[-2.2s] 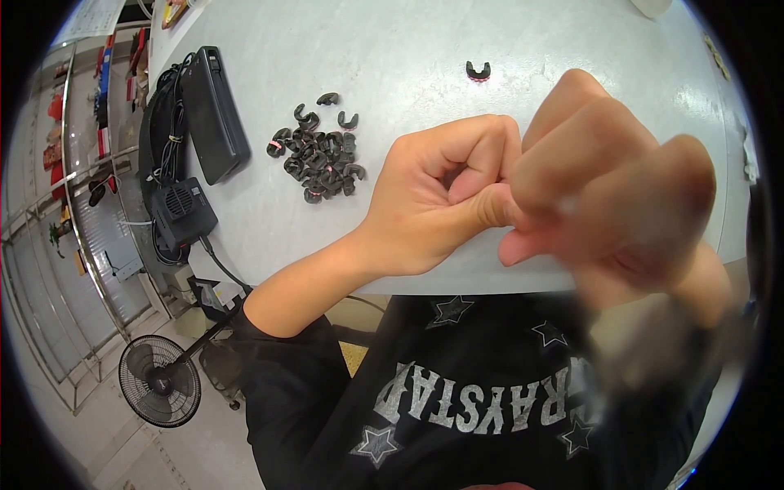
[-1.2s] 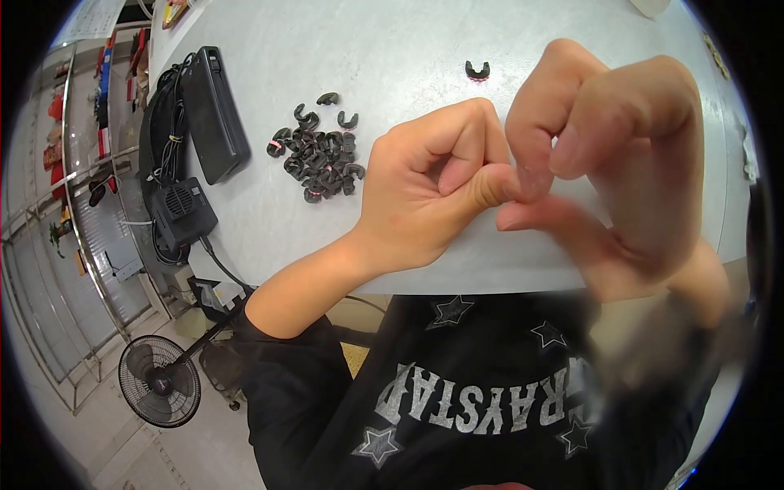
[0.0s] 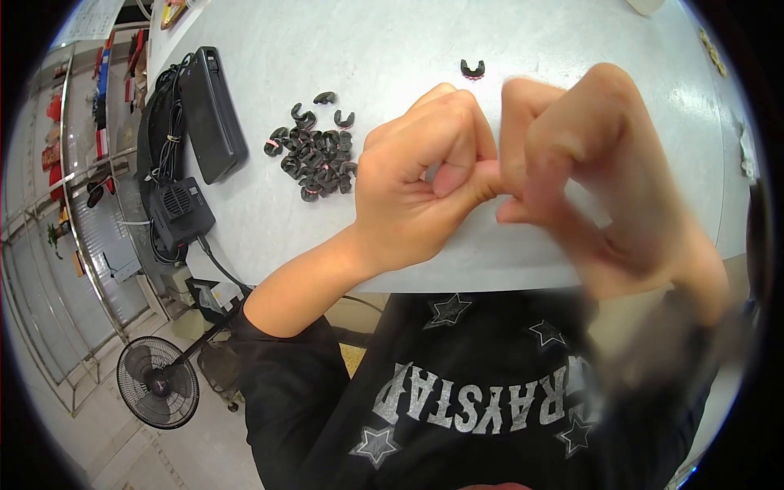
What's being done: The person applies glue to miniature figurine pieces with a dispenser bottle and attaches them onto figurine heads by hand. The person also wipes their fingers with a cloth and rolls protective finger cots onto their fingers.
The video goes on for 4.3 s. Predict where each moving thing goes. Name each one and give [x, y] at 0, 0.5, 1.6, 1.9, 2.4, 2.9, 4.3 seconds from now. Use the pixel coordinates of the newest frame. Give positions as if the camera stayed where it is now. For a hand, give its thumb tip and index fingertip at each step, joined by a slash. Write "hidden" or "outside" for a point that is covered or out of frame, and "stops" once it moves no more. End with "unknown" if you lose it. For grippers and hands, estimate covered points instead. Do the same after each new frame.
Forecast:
left hand: [527, 178]/[437, 188] [524, 243]/[422, 210] [536, 214]/[440, 199] [530, 216]/[430, 200] [532, 224]/[435, 201] [536, 217]/[439, 202] [513, 177]/[427, 190]
right hand: [515, 208]/[565, 213] [479, 282]/[593, 217] [492, 216]/[591, 201] [497, 229]/[595, 221] [490, 226]/[579, 238] [500, 224]/[577, 233] [508, 213]/[557, 183]

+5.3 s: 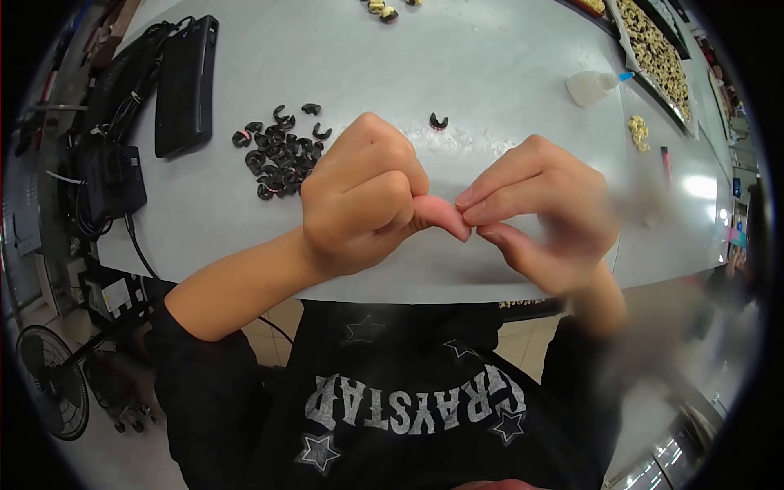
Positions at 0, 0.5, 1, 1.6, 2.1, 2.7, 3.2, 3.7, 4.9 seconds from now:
left hand: [465, 237]/[383, 217] [471, 237]/[400, 214] [473, 233]/[397, 214] [472, 250]/[395, 223] [462, 264]/[389, 227] [440, 302]/[405, 242] [446, 274]/[402, 246] [438, 283]/[405, 257] [467, 267]/[411, 230]
right hand: [490, 220]/[482, 214] [496, 222]/[486, 210] [503, 223]/[487, 212] [481, 239]/[492, 216] [471, 256]/[498, 237] [465, 309]/[504, 282] [438, 304]/[469, 293] [430, 301]/[471, 296] [467, 269]/[475, 254]

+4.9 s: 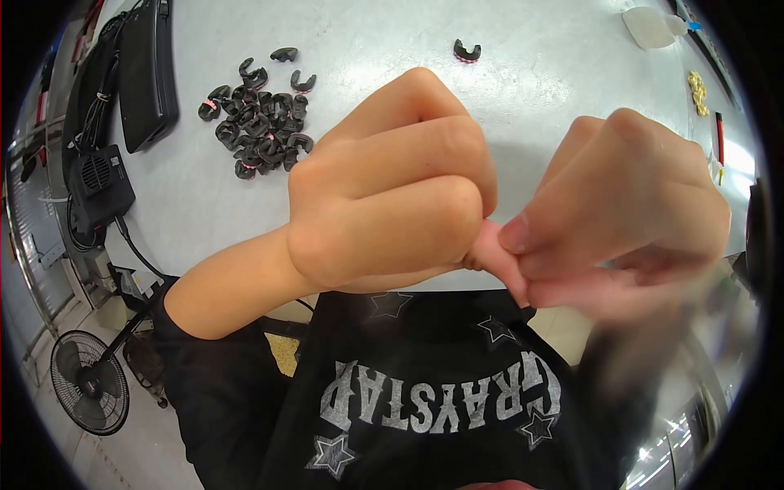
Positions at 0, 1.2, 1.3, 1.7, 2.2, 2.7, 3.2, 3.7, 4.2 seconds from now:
black C-shaped figurine hair piece: [467, 53] [467, 53] [467, 53] [467, 53] [471, 65] [475, 76] [479, 86] [505, 112] [503, 101]
translucent glue bottle with blue needle tip: [650, 27] [650, 27] [650, 27] [650, 27] [650, 27] [650, 27] [650, 27] [650, 27] [635, 1]
left hand: [518, 269]/[437, 221] [505, 307]/[397, 225] [513, 292]/[401, 220] [522, 177]/[422, 169] [446, 62]/[439, 46] [464, 87]/[472, 42] [441, 85]/[454, 48] [485, 118]/[505, 88] [503, 124]/[512, 84]
right hand: [519, 274]/[536, 265] [464, 310]/[502, 296] [462, 297]/[518, 286] [505, 197]/[541, 192] [480, 94]/[456, 65] [494, 74]/[488, 53] unknown

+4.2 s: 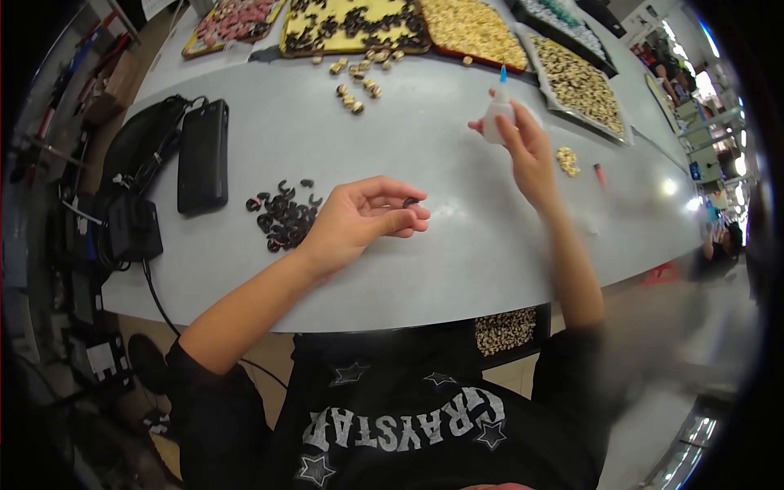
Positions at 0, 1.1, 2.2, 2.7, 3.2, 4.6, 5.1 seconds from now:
black C-shaped figurine hair piece: [410, 202] [423, 217] [422, 218] [420, 208] [410, 213] [424, 236] [426, 230]
translucent glue bottle with blue needle tip: [497, 120] [508, 190] [509, 189] [520, 181] [501, 131] stops
small cream figurine head: hidden hidden hidden hidden hidden [491, 220] [437, 231]
left hand: [412, 213]/[419, 196] [425, 274]/[434, 227] [424, 278]/[430, 228] [424, 266]/[428, 221] [405, 242]/[411, 211] [417, 253]/[423, 221] [424, 251]/[430, 216]
right hand: [495, 122]/[490, 98] [538, 179]/[498, 160] [526, 186]/[500, 165] [542, 167]/[513, 148] [503, 133]/[515, 111] [482, 228]/[485, 204] [440, 237]/[433, 218]

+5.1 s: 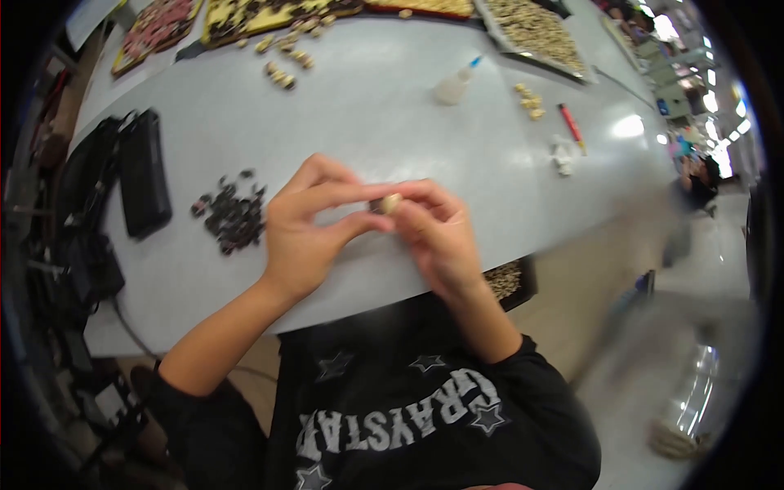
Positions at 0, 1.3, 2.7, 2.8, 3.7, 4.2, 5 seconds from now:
black C-shaped figurine hair piece: [377, 205] [379, 226] [335, 81] [326, 71] [327, 57] stops
black C-shaped figurine hair piece: [246, 174] [246, 174] [246, 174] [246, 174] [348, 171] [358, 159] [375, 216]
translucent glue bottle with blue needle tip: [452, 88] [452, 88] [452, 88] [452, 88] [452, 88] [452, 82] [468, 136]
small cream figurine head: [391, 203] [387, 226] [339, 77] [330, 73] [327, 56] stops
left hand: [383, 227]/[382, 187] [380, 237]/[394, 205] [372, 198]/[376, 176] [371, 203]/[375, 185] [355, 179]/[351, 144] [366, 169]/[369, 151] [385, 235]/[387, 196]
right hand: [398, 208]/[387, 189] [397, 231]/[397, 211] [363, 106]/[342, 80] [348, 114]/[326, 89] [368, 166]/[354, 161] [443, 83]/[446, 61] [499, 124]/[455, 117]

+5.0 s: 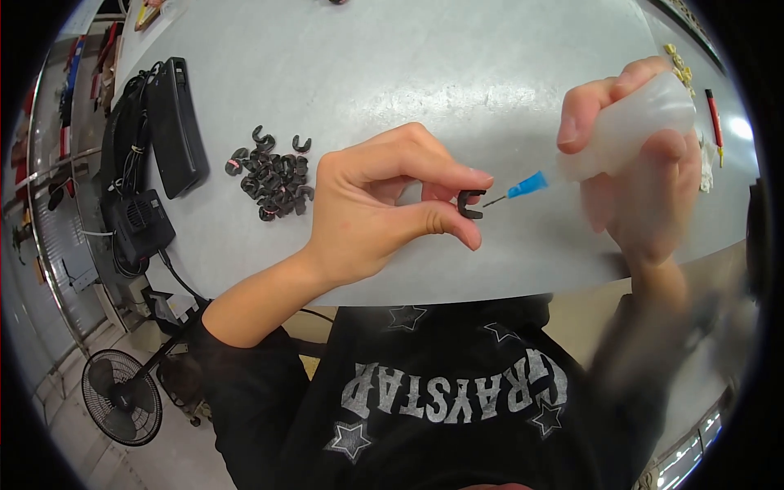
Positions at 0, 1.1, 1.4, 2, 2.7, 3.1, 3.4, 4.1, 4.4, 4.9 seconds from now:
black C-shaped figurine hair piece: [466, 203] [479, 206] [475, 199] [457, 176] [468, 171] [478, 177] [477, 180] [478, 158] [458, 142] hidden
translucent glue bottle with blue needle tip: [633, 129] [632, 142] [666, 126] [716, 91] [708, 95] [576, 198] [568, 218] [579, 214] [553, 212] [607, 196]
small cream figurine head: hidden hidden hidden hidden [685, 65] [513, 184] [502, 196] [493, 164] [466, 154] [431, 131]
left hand: [474, 236]/[488, 186] [481, 256]/[489, 187] [476, 232]/[490, 185] [467, 212]/[474, 165] [475, 207]/[479, 162] [477, 207]/[487, 161] [480, 219]/[495, 163] [478, 197]/[489, 135] [477, 189]/[486, 118] [454, 150]/[469, 132]
right hand: [697, 153]/[614, 81] [663, 153]/[594, 81] [738, 158]/[645, 54] [706, 71]/[702, 70] [679, 67]/[676, 54] [493, 201]/[524, 180] [485, 210]/[516, 199] [497, 185]/[505, 168] [488, 179]/[490, 164] [567, 169]/[558, 150]

